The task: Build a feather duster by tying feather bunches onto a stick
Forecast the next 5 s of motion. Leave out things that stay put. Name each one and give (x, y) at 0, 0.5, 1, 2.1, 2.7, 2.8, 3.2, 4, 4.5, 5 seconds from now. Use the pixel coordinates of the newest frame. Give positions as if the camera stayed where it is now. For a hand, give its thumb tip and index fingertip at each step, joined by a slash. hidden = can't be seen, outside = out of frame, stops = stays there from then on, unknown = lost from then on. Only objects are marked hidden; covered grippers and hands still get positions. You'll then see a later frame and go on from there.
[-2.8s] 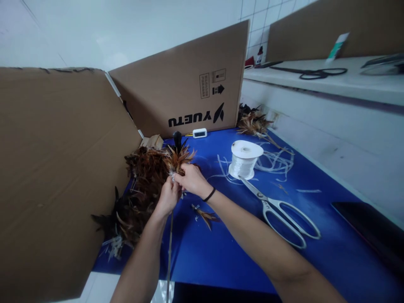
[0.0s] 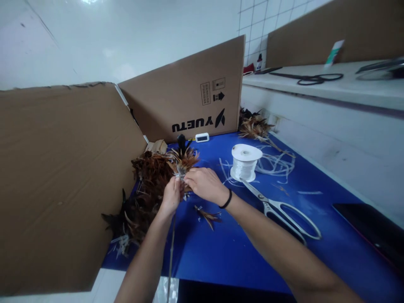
feather duster on a stick: (180, 173) (191, 182) (161, 186) (182, 192) (185, 191) (186, 190) (187, 187) (195, 179) (196, 179) (198, 177)
white ribbon strand: hidden hidden (179, 190) hidden (198, 207) (198, 205) (196, 196) (201, 185) (206, 187) (210, 186)
left hand: (181, 176)/(185, 182) (188, 190)/(188, 194) (156, 194)/(154, 196) (180, 198)/(173, 210) (186, 196)/(184, 204) (187, 195)/(185, 202) (187, 192)/(187, 199) (197, 192)/(194, 182) (194, 188)/(196, 182) (202, 184)/(206, 192)
right hand: (187, 178)/(188, 183) (198, 180)/(202, 182) (188, 184)/(191, 186) (196, 205)/(191, 206) (201, 214)/(199, 219) (202, 212)/(198, 216) (196, 198)/(191, 201) (198, 188)/(200, 200) (199, 187)/(201, 196) (202, 186)/(203, 195)

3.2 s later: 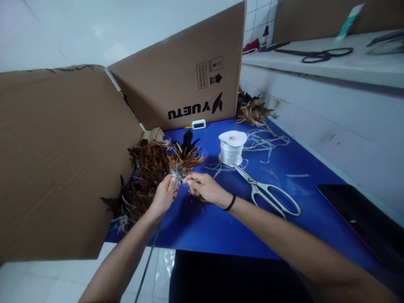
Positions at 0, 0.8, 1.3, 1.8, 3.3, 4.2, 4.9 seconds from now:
feather duster on a stick: (178, 173) (186, 165) (187, 165) (188, 163) (175, 164) (188, 165) (190, 165)
small brown feather bunch: hidden hidden hidden hidden (190, 192) (193, 160) hidden
white ribbon strand: (183, 179) (188, 169) (191, 170) (193, 169) (197, 173) stops
left hand: (178, 177)/(179, 183) (188, 177)/(187, 167) (184, 172)/(187, 167) (190, 169)/(195, 176) (179, 164)/(177, 171) (192, 168)/(191, 176) (194, 169)/(193, 177)
right hand: (187, 182)/(182, 185) (189, 173)/(191, 184) (189, 171)/(191, 180) (191, 170)/(192, 179) (191, 200)/(194, 196) (195, 167)/(194, 169) (197, 167)/(198, 171)

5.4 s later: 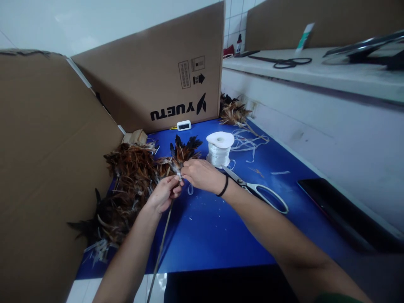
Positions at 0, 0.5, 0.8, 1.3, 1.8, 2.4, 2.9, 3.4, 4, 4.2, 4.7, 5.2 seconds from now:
feather duster on a stick: (178, 171) (176, 171) (165, 169) (158, 169) (156, 169) (154, 168) (160, 169) (164, 176) (167, 172) (168, 170) stops
fluffy brown feather bunch: hidden hidden hidden (176, 165) (177, 164) (176, 162) (174, 162) (167, 170) (171, 156) hidden hidden hidden
left hand: (182, 176)/(183, 184) (178, 176)/(177, 182) (167, 174)/(166, 178) (160, 174)/(161, 176) (158, 174)/(157, 176) (157, 172)/(156, 173) (163, 173)/(162, 177) (168, 175)/(165, 183) (173, 174)/(173, 182) stops
right hand: (184, 176)/(185, 177) (204, 149)/(199, 147) (198, 163)/(192, 166) (175, 174)/(171, 176) (164, 181)/(166, 181) (184, 155)/(182, 153) (189, 165)/(192, 162) (174, 191)/(176, 192) (168, 174)/(170, 176) stops

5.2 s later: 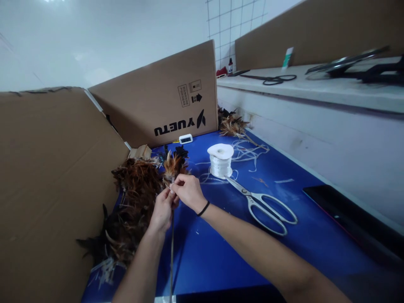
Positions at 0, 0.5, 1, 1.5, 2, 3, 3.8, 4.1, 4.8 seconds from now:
feather duster on a stick: (172, 180) (173, 181) (172, 182) (173, 183) (170, 184) (177, 184) stops
left hand: (179, 189)/(178, 193) (178, 188)/(178, 192) (177, 187)/(176, 195) (174, 188)/(174, 194) (168, 193)/(166, 194) (178, 190)/(179, 197) (184, 190)/(185, 197) (181, 191)/(184, 192) (181, 192)/(183, 186)
right hand: (173, 185)/(174, 189) (173, 185)/(173, 189) (182, 184)/(182, 187) (187, 188)/(184, 184) (179, 193)/(177, 182) (186, 189)/(185, 197) (187, 189)/(188, 197) (187, 191)/(190, 202) (185, 190)/(183, 197)

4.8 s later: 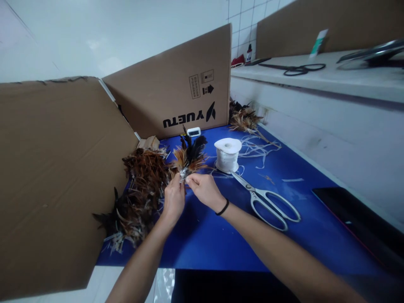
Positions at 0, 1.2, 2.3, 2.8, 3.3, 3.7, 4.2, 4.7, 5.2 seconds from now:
feather duster on a stick: (184, 173) (186, 169) (174, 167) (163, 169) (164, 170) (165, 170) (170, 173) (177, 176) (176, 175)
fluffy brown feather bunch: hidden hidden (186, 169) (186, 169) (184, 166) (184, 165) (180, 168) (180, 165) (179, 164)
left hand: (185, 182)/(187, 176) (189, 176)/(191, 179) (178, 171)/(179, 175) (167, 173)/(169, 175) (166, 175)/(169, 179) (167, 175)/(169, 180) (174, 177)/(174, 183) (180, 179)/(183, 187) (179, 179)/(179, 186)
right hand: (189, 180)/(187, 186) (189, 176)/(187, 182) (193, 176)/(192, 182) (195, 181)/(192, 181) (172, 189)/(171, 186) (173, 184)/(173, 184) (187, 162)/(181, 163) (181, 176)/(181, 181) (181, 175)/(178, 177)

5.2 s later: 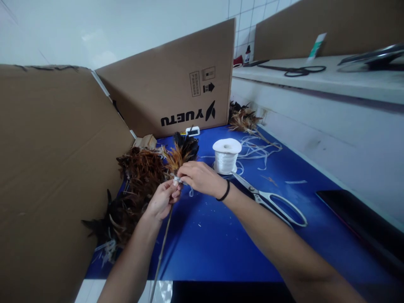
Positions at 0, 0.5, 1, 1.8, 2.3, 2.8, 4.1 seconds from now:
right hand: (183, 177)/(179, 179) (193, 160)/(190, 148) (177, 182)/(181, 185) (175, 178)/(179, 179) (175, 183)/(183, 180) (176, 184)/(185, 180) (160, 195)/(155, 199)

